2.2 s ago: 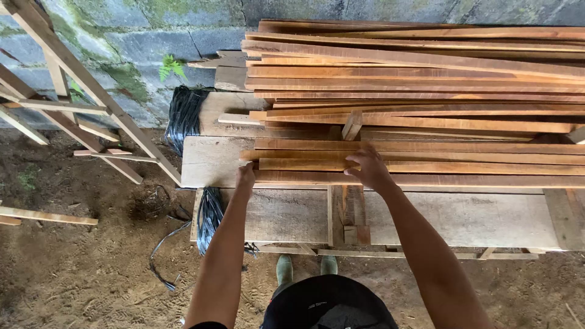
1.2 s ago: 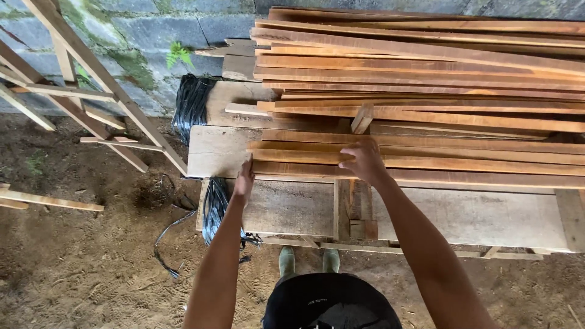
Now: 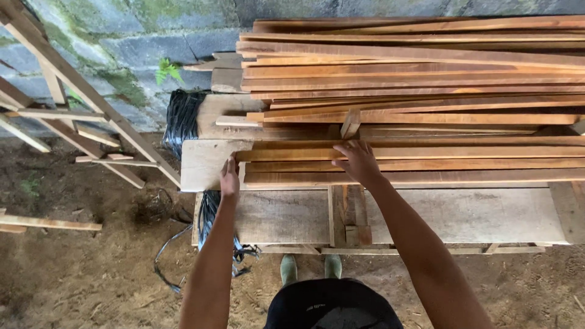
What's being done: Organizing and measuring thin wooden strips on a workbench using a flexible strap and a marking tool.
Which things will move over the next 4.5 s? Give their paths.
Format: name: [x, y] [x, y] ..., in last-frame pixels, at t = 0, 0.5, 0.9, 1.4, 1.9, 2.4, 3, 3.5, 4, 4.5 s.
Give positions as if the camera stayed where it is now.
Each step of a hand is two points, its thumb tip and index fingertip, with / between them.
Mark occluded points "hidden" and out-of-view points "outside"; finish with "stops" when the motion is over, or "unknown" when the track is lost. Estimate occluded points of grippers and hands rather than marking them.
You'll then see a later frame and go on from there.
left hand: [231, 156]/[234, 151] [242, 154]/[246, 151] [254, 154]/[253, 159] [252, 155]/[254, 157] [244, 157]/[250, 153] [250, 150]/[253, 155] [251, 146]/[255, 151] [250, 146]/[252, 149] [307, 177]/[293, 145] [307, 186]/[294, 149]
right hand: [336, 162]/[334, 147] [352, 159]/[352, 148] [354, 159]/[354, 147] [350, 159]/[350, 148] [345, 158]/[345, 148] [352, 153]/[353, 146] [350, 151]/[365, 142] [351, 151]/[361, 142] [341, 175]/[353, 141] [338, 182]/[348, 148]

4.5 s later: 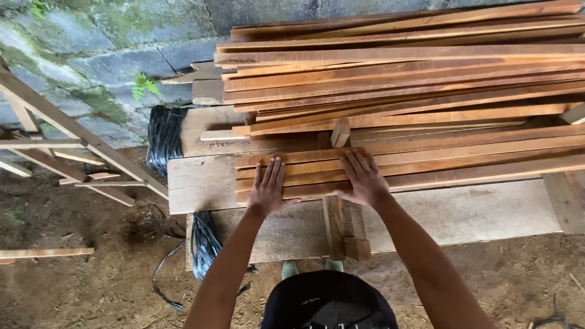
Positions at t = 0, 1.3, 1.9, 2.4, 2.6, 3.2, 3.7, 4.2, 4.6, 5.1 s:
left hand: [301, 199]/[284, 162] [270, 206]/[267, 173] [269, 201]/[274, 173] [289, 202]/[283, 165] [289, 201]/[298, 167] [347, 198]/[344, 160] [336, 199]/[336, 161] [353, 195]/[354, 152] [352, 198]/[355, 154] [368, 196]/[374, 154]
right hand: [333, 193]/[340, 158] [336, 199]/[348, 158] [349, 198]/[349, 159] [354, 195]/[347, 162] [359, 194]/[347, 167] [361, 198]/[350, 163] [378, 194]/[382, 154] [374, 185]/[379, 152] [376, 195]/[377, 154] [381, 192]/[379, 150]

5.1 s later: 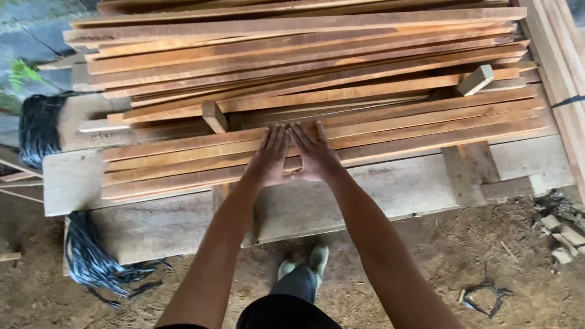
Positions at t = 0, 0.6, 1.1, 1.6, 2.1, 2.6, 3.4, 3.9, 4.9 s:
pinkish-brown wooden strip stack: [324, 161] [324, 161] [324, 161] [324, 161] [324, 161] [324, 161] [324, 161] [324, 161] [339, 161]
left hand: [288, 178]/[288, 134] [286, 180]/[291, 136] [304, 179]/[304, 133] [305, 176]/[304, 130] [302, 173]/[304, 130] [303, 175]/[304, 132] [304, 171]/[306, 134] [287, 170]/[313, 139] [288, 173]/[312, 138]
right hand: [298, 172]/[288, 129] [364, 168]/[358, 126] [364, 168]/[359, 126] [397, 158]/[394, 118] [394, 155]/[395, 118] [394, 157]/[395, 122] [395, 158]/[394, 123] [404, 154]/[393, 123] [407, 157]/[397, 123]

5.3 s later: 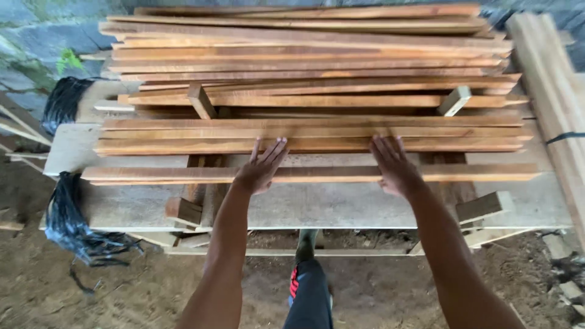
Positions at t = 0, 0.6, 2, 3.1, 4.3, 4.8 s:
pinkish-brown wooden strip stack: [309, 174] [307, 187] [310, 196] [308, 199] stops
left hand: [266, 181]/[285, 149] [264, 191]/[284, 159] [297, 186]/[292, 206] [259, 190]/[256, 207] [254, 175]/[255, 181] [250, 177]/[247, 182]
right hand: [383, 179]/[370, 143] [385, 190]/[374, 158] [354, 190]/[361, 195] [386, 191]/[398, 207] [390, 175]/[396, 182] [386, 172]/[392, 178]

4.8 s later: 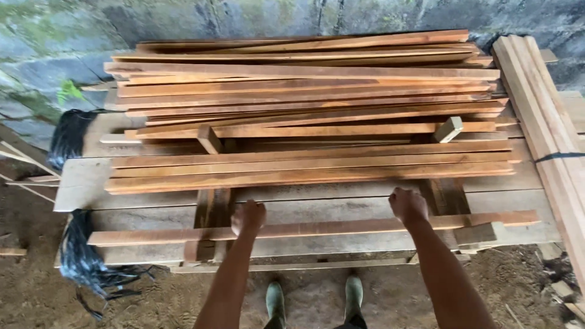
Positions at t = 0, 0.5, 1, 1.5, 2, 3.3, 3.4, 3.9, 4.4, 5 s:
orange wooden strip stack: [311, 174] [311, 174] [311, 174] [311, 174] [320, 182] [321, 181] [321, 181] [319, 183] stops
left hand: [260, 209]/[256, 212] [256, 208]/[254, 215] [246, 192]/[251, 203] [257, 190]/[251, 201] [257, 189]/[253, 202] [254, 189]/[256, 199] [251, 187]/[254, 198] [247, 185]/[251, 193] [244, 188]/[248, 196] [244, 188]/[246, 195]
right hand: [393, 196]/[398, 200] [389, 203]/[393, 209] [403, 185]/[402, 191] [416, 173]/[405, 185] [414, 175]/[404, 186] [411, 174]/[401, 186] stops

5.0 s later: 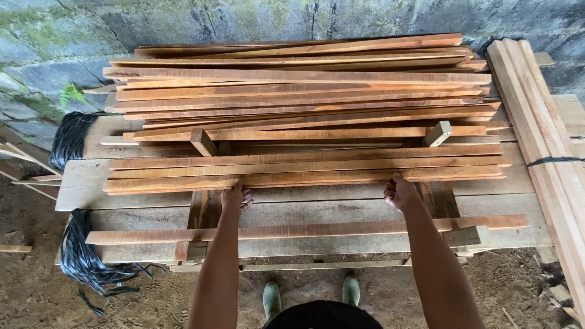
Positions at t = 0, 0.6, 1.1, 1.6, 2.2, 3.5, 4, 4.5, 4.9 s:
orange wooden strip stack: [305, 178] [302, 179] [305, 178] [305, 177] [306, 176] [307, 176] [305, 177] [307, 178] [306, 191]
left hand: [236, 179]/[239, 186] [236, 178]/[240, 187] [235, 178]/[239, 186] [234, 177]/[240, 186] [239, 176]/[244, 184] [257, 178]/[252, 174] [259, 178]/[252, 174] [258, 179]/[252, 175] [258, 191]/[252, 187]
right hand: [398, 172]/[390, 181] [397, 172]/[389, 180] [397, 172]/[390, 180] [397, 172]/[389, 180] [396, 172]/[385, 181] [371, 172]/[377, 166] [370, 173]/[376, 170] [372, 175]/[379, 172] [376, 188]/[383, 184]

